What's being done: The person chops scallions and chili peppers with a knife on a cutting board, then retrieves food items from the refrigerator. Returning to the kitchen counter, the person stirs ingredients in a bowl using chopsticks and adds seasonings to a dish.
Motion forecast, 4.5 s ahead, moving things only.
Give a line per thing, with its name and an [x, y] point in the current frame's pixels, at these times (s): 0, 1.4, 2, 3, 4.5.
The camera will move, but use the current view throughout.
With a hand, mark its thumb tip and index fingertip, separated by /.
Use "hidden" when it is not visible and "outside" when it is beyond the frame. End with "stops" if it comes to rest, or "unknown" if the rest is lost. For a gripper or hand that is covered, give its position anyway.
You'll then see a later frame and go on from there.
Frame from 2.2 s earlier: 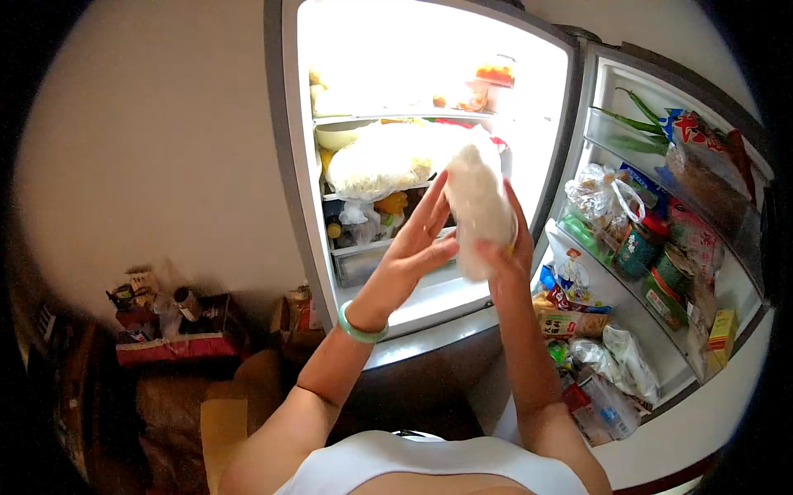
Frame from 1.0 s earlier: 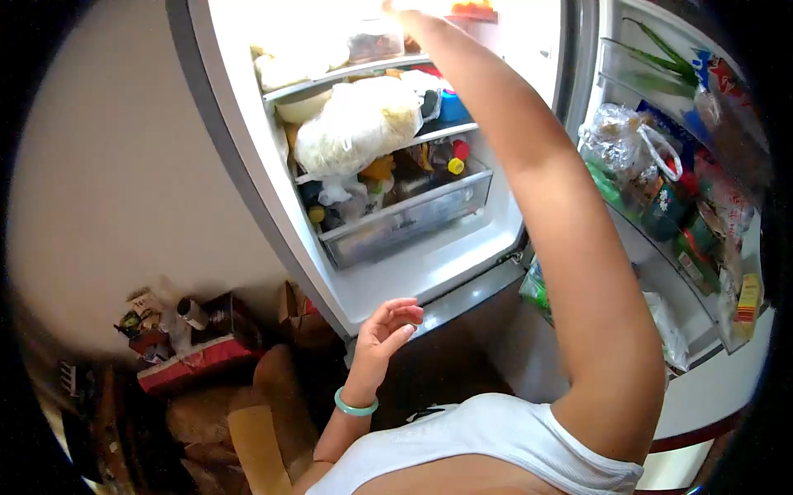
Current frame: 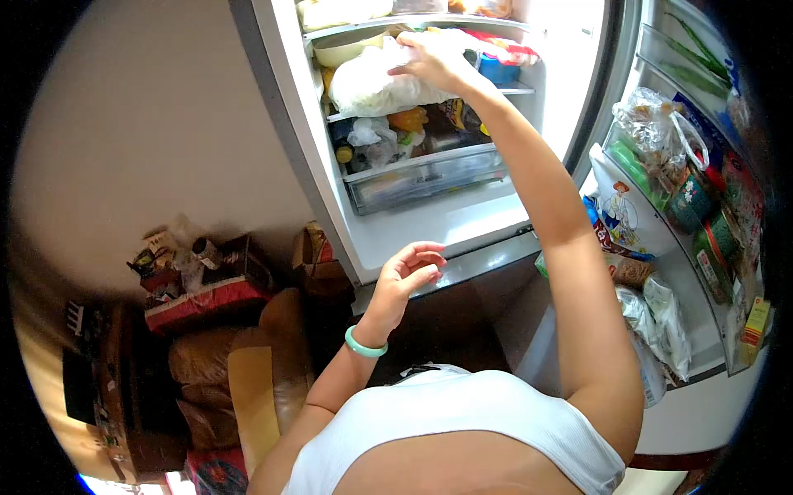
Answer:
bagged pale cabbage: [378, 82] [484, 309] [489, 316] [432, 78] [334, 51]
cream handled bowl covered with plastic wrap: [341, 51] [354, 43] [386, 47] [405, 291] [420, 253]
left hand: [436, 267]/[442, 249] [362, 41]/[368, 40] [381, 55]/[387, 66] [378, 331]/[394, 343] [396, 298]/[399, 314]
right hand: [384, 71]/[395, 40] [520, 295]/[518, 294] [521, 302]/[521, 301] [467, 49]/[469, 43] [332, 57]/[360, 22]

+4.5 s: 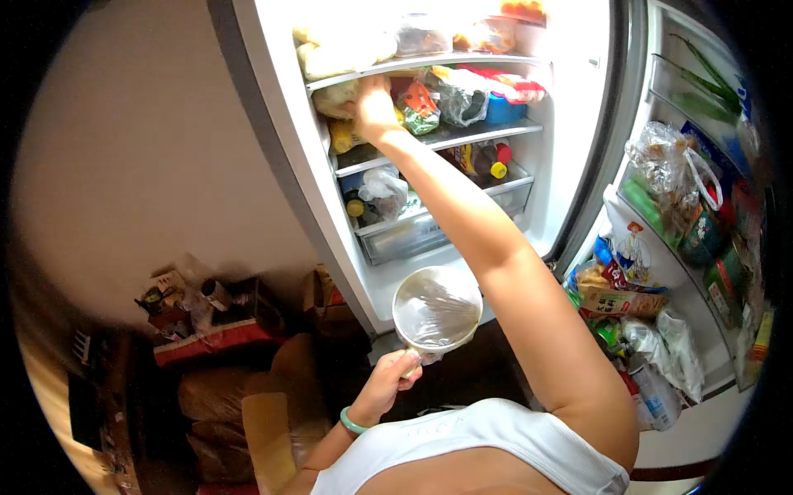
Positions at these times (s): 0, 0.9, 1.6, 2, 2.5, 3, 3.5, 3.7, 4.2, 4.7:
cream handled bowl covered with plastic wrap: [437, 308] [435, 321] [423, 320] [420, 317] [414, 318] [410, 316] [424, 314] [430, 313] [436, 317] [431, 325]
orange-patterned zip bag of chopped scallions: [418, 106] [416, 102] [415, 110] [415, 106] [434, 95] [452, 111] [466, 121] [470, 124] [498, 169] [454, 144]
left hand: [414, 353]/[418, 368] [410, 362]/[411, 378] [401, 360]/[399, 377] [399, 356]/[401, 375] [395, 359]/[397, 377] [392, 358]/[395, 376] unknown
right hand: [337, 103]/[363, 65] [423, 110]/[431, 107] [455, 83]/[463, 95] [405, 119]/[427, 107] [467, 82]/[451, 83] [489, 107]/[478, 85] [502, 102]/[477, 80] [517, 107]/[488, 81] [528, 129]/[511, 117] [431, 113]/[433, 128]

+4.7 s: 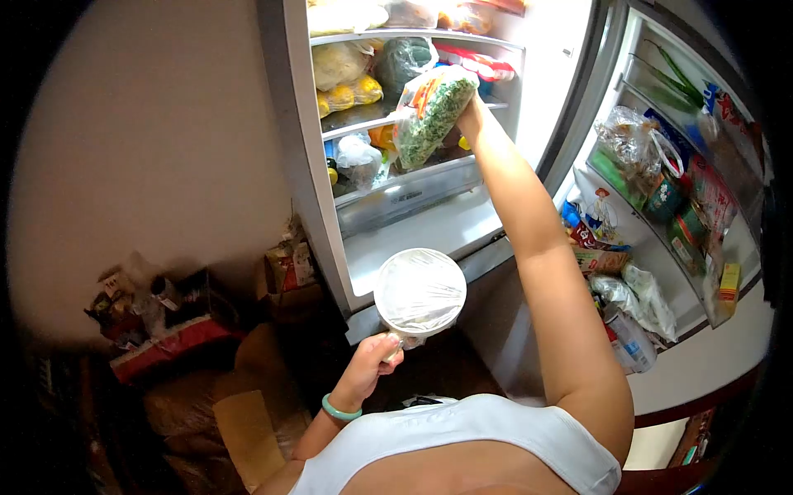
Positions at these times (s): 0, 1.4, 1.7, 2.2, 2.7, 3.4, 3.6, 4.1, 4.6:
cream handled bowl covered with plastic wrap: [420, 292] [458, 306] [478, 330] [519, 371] [526, 390] [428, 458] [436, 425] [530, 334] [655, 396]
orange-patterned zip bag of chopped scallions: [432, 114] [534, 225] [602, 389] [640, 367] [646, 379] [550, 421] [517, 381] [620, 376] [686, 421]
refrigerator door: [659, 198] [659, 198] [659, 198] [633, 242] [637, 239] [482, 197] [426, 130] stops
left hand: [396, 336]/[397, 353] [426, 346]/[434, 357] [450, 371]/[458, 378] [493, 420]/[499, 419] [510, 441]/[509, 438] [439, 494]/[447, 491] [451, 468]/[447, 463] [523, 379]/[516, 380] [644, 404]/[640, 412]
right hand: [413, 83]/[413, 98] [580, 189]/[550, 189] [641, 352]/[623, 359] [654, 341]/[660, 324] [649, 356]/[657, 338] [520, 406]/[535, 401] [493, 366]/[496, 360] [616, 342]/[609, 341] [706, 410]/[701, 412]

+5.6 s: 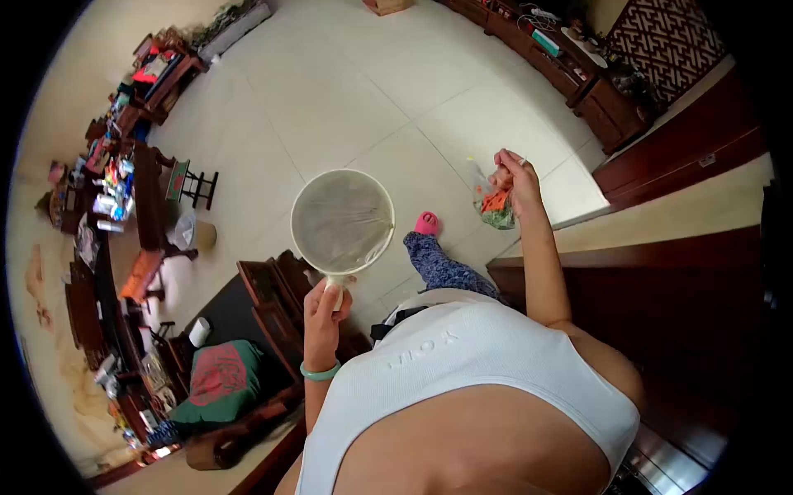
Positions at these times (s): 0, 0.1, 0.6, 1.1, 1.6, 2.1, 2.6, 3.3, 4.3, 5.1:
cream handled bowl covered with plastic wrap: [342, 223] [347, 165] [439, 22] [608, 58] [717, 187] [749, 259] [747, 322] [735, 388] hidden hidden
orange-patterned zip bag of chopped scallions: [493, 202] [492, 173] [505, 96] [599, 115] [689, 212] [717, 281] [725, 349] [718, 396] [696, 448] [679, 473]
left hand: [334, 282]/[354, 282] [332, 222]/[351, 224] [405, 34]/[411, 43] [582, 38]/[578, 47] [707, 161]/[701, 167] [746, 238]/[741, 242] [748, 306]/[745, 306] [736, 379]/[735, 378] unknown
right hand: [504, 148]/[499, 162] [493, 127]/[490, 140] [505, 70]/[499, 77] [616, 112]/[605, 112] [702, 223]/[698, 217] [727, 292]/[726, 287] [728, 354]/[727, 351] [719, 394]/[719, 396] [694, 452]/[697, 448] [679, 474]/[678, 474]

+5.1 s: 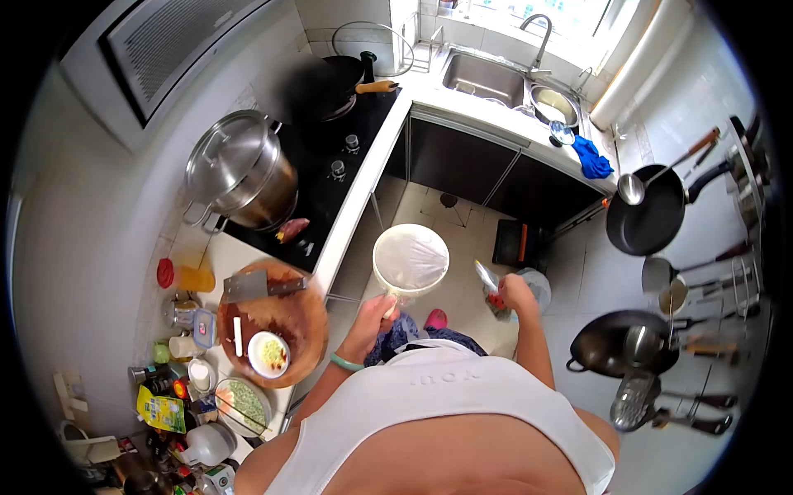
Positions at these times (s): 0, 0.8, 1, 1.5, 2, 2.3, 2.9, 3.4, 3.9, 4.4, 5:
cream handled bowl covered with plastic wrap: [410, 259] [428, 87] [423, 83] [422, 81] [421, 85] [424, 96] [382, 282] [347, 483] outside outside hidden
orange-patterned zip bag of chopped scallions: [496, 297] [489, 112] [489, 101] [472, 67] [469, 68] [470, 73] [402, 183] [354, 384] [298, 461] outside outside
left hand: [393, 297]/[398, 309] [429, 103]/[431, 113] [427, 98]/[428, 106] [427, 96]/[430, 103] [430, 99]/[434, 105] [432, 112]/[438, 118] [419, 288]/[430, 283] [381, 472]/[393, 465] outside outside unknown
right hand: [500, 291]/[501, 289] [512, 115]/[508, 116] [512, 102]/[503, 100] [496, 69]/[494, 68] [488, 64]/[477, 59] [485, 62]/[484, 61] [403, 165]/[402, 171] [348, 362]/[351, 363] [292, 450]/[293, 451] outside outside

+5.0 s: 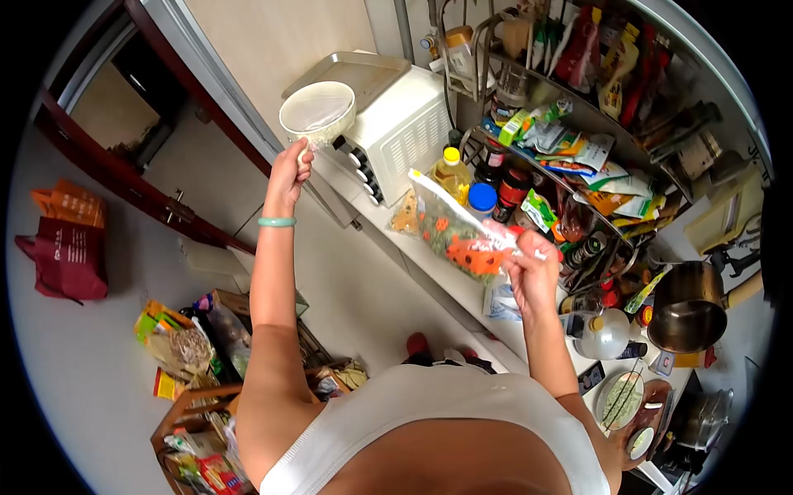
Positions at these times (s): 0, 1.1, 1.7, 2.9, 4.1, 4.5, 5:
cream handled bowl covered with plastic wrap: [317, 113] [326, 69] [335, 74] hidden hidden hidden hidden
orange-patterned zip bag of chopped scallions: [462, 235] [346, 70] [358, 93] hidden [658, 293] stops
pair of dark chopsticks: [622, 398] [622, 398] [622, 398] [622, 398] [631, 410] [644, 432] [640, 424]
left hand: [304, 138]/[309, 146] [317, 80]/[317, 88] [322, 84]/[319, 91] [595, 437]/[597, 435] [626, 427]/[626, 421] [581, 399]/[586, 374] [576, 397]/[583, 367]
right hand: [510, 254]/[529, 254] [358, 74]/[359, 70] [353, 128]/[356, 107] [567, 483]/[568, 480] [624, 425]/[625, 421] [646, 436]/[648, 433] [640, 427]/[643, 423]

